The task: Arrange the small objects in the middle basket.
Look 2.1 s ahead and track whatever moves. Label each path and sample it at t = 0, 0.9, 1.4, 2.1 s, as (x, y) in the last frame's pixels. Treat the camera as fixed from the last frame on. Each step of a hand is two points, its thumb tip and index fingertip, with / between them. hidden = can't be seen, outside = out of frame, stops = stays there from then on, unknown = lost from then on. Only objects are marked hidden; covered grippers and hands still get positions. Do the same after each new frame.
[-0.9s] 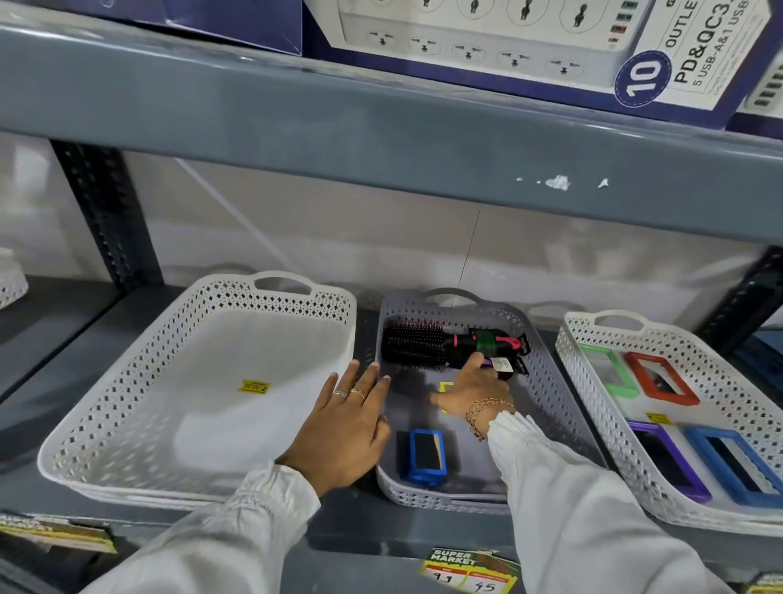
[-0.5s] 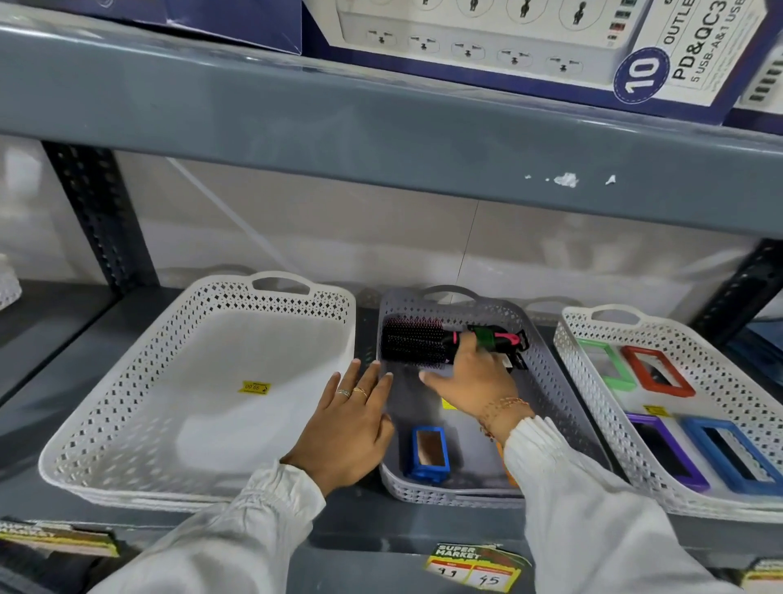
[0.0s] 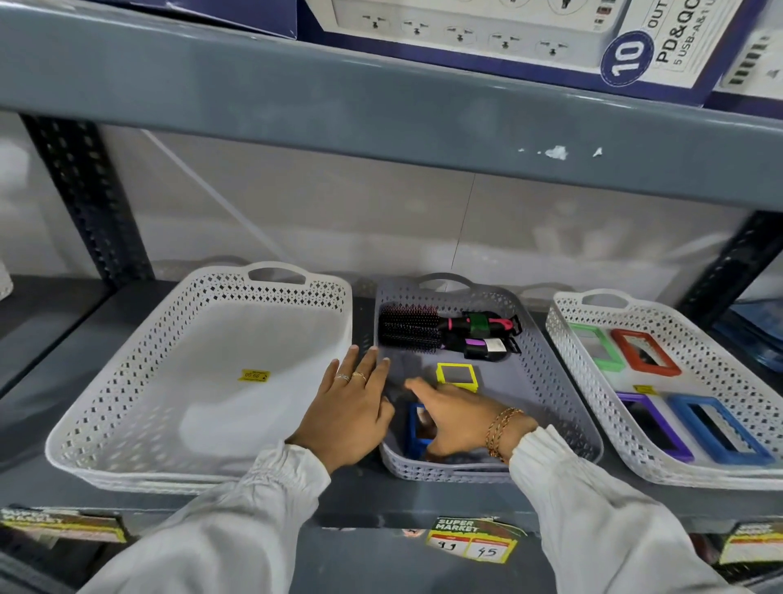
right hand: (430, 452)/(404, 381) (511, 450)/(475, 385) (526, 438)/(503, 426) (521, 423)/(490, 390)

